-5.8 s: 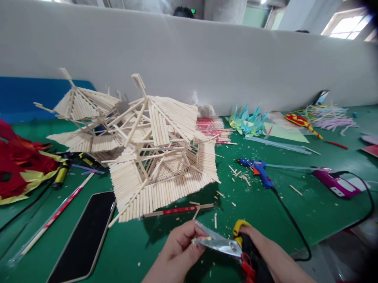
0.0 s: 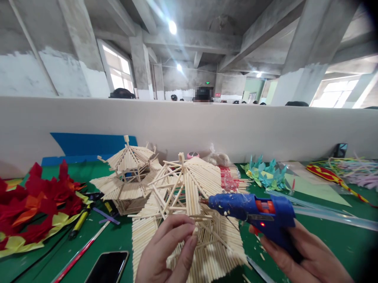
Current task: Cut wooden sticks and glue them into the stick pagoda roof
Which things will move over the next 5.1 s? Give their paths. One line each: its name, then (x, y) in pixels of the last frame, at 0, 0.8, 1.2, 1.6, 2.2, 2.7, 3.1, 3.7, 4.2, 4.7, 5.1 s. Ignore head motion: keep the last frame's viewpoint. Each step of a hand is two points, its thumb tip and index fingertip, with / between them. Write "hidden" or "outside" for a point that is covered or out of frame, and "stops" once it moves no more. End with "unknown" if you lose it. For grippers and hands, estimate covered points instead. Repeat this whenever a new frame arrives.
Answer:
blue hot glue gun: (263, 213) (265, 218) (268, 224) (263, 217) (269, 228) (274, 212) (293, 223) (288, 235) stops
short wooden stick: (196, 230) (196, 230) (195, 230) (195, 230) (195, 230) (193, 235) (193, 268) outside (210, 247) (202, 205) (200, 205)
left hand: (190, 241)/(199, 234) (191, 242)/(199, 233) (192, 240)/(199, 232) (192, 241)/(198, 231) (191, 244)/(197, 235) (190, 249)/(195, 242) (191, 281)/(198, 277) (222, 268)/(223, 282) (218, 250)/(218, 264) (194, 233)/(197, 223) (199, 227)/(205, 225)
right hand: (265, 241)/(257, 216) (266, 245)/(256, 225) (269, 253)/(260, 239) (267, 245)/(255, 227) (269, 255)/(259, 238) (275, 239)/(267, 229) (297, 235)/(297, 239) (281, 253)/(272, 233) outside/(212, 245) (206, 217)/(202, 191) (206, 216)/(200, 193)

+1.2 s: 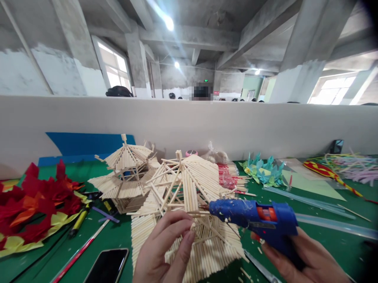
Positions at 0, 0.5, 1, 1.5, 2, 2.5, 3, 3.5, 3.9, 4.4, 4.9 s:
blue hot glue gun: (265, 219) (259, 212) (265, 222) (269, 207) (289, 218) (284, 228) stops
short wooden stick: (193, 226) (193, 226) (193, 226) (191, 230) (190, 262) (214, 277) (207, 241) (199, 201) stops
left hand: (189, 236)/(197, 227) (190, 236)/(196, 226) (189, 239)/(195, 231) (188, 244)/(192, 237) (189, 274)/(195, 270) (218, 261)/(220, 275) (214, 244)/(215, 257) (191, 229)/(195, 219) (196, 222)/(202, 221) (199, 223)/(203, 223) (201, 221)/(205, 222)
right hand: (265, 246)/(256, 233) (263, 239)/(252, 222) (265, 248)/(256, 232) (271, 232)/(263, 223) (293, 229)/(293, 233) (277, 246)/(268, 227) outside/(209, 240) (204, 213)/(200, 187) (203, 212)/(198, 189) (209, 212)/(200, 199) (207, 211)/(197, 198)

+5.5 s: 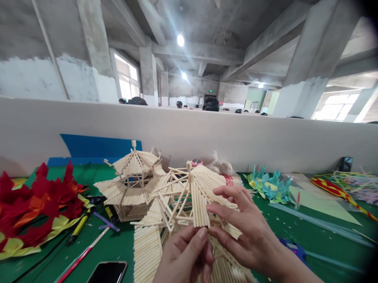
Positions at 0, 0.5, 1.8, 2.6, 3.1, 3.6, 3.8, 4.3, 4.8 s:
right hand: (217, 226)/(209, 210) (216, 226)/(208, 210) (216, 225)/(207, 207) (217, 226)/(209, 210) (216, 227)/(207, 202) (226, 215)/(214, 202) (222, 214)/(207, 201) (217, 214)/(204, 202) (217, 213)/(205, 202)

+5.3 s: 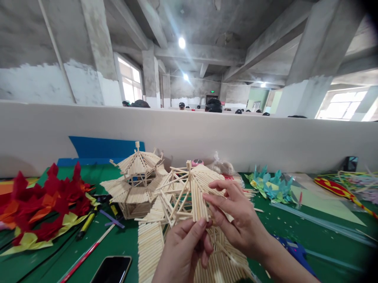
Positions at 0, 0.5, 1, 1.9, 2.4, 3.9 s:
left hand: (208, 219)/(213, 230) (214, 221)/(211, 232) (212, 220)/(208, 234) (213, 222)/(208, 234) (214, 222)/(210, 235) (215, 227)/(215, 232)
right hand: (216, 208)/(202, 198) (227, 209)/(214, 197) (215, 209)/(204, 198) (215, 208)/(204, 200) (215, 208)/(204, 197) (216, 207)/(205, 194)

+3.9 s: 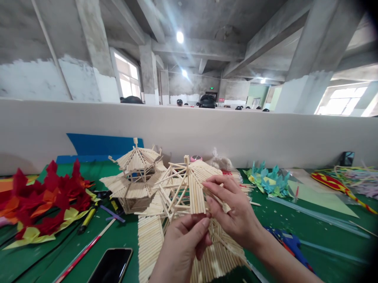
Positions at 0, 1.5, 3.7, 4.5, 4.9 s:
short wooden stick: (205, 202) (203, 200) outside outside outside
left hand: (211, 219)/(212, 223) (196, 228)/(207, 213) outside outside outside
right hand: (213, 199)/(202, 187) (210, 215)/(203, 201) (311, 263)/(316, 256) outside outside

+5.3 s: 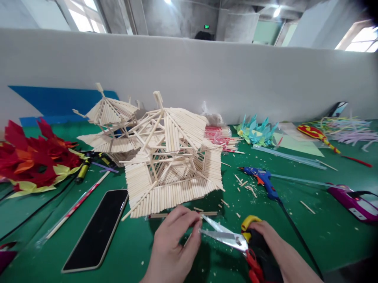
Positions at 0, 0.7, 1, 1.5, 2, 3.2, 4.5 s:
red and yellow handled scissors: (243, 244) (236, 241) (235, 242) (231, 243) (230, 239) (232, 237) (234, 254)
short wooden stick: (194, 226) (190, 236) (195, 224) (193, 222) (191, 222) (192, 222) (198, 226)
left hand: (198, 225)/(205, 226) (196, 229)/(204, 232) (195, 230)/(202, 227) (193, 231)/(201, 227) (193, 232)/(198, 231) (193, 230)/(199, 229) (198, 237)/(202, 238)
right hand: (255, 275)/(244, 228) (249, 266)/(241, 228) (246, 271)/(237, 230) (239, 271)/(229, 236) (240, 270)/(231, 231) (239, 269)/(231, 231) (242, 281)/(232, 259)

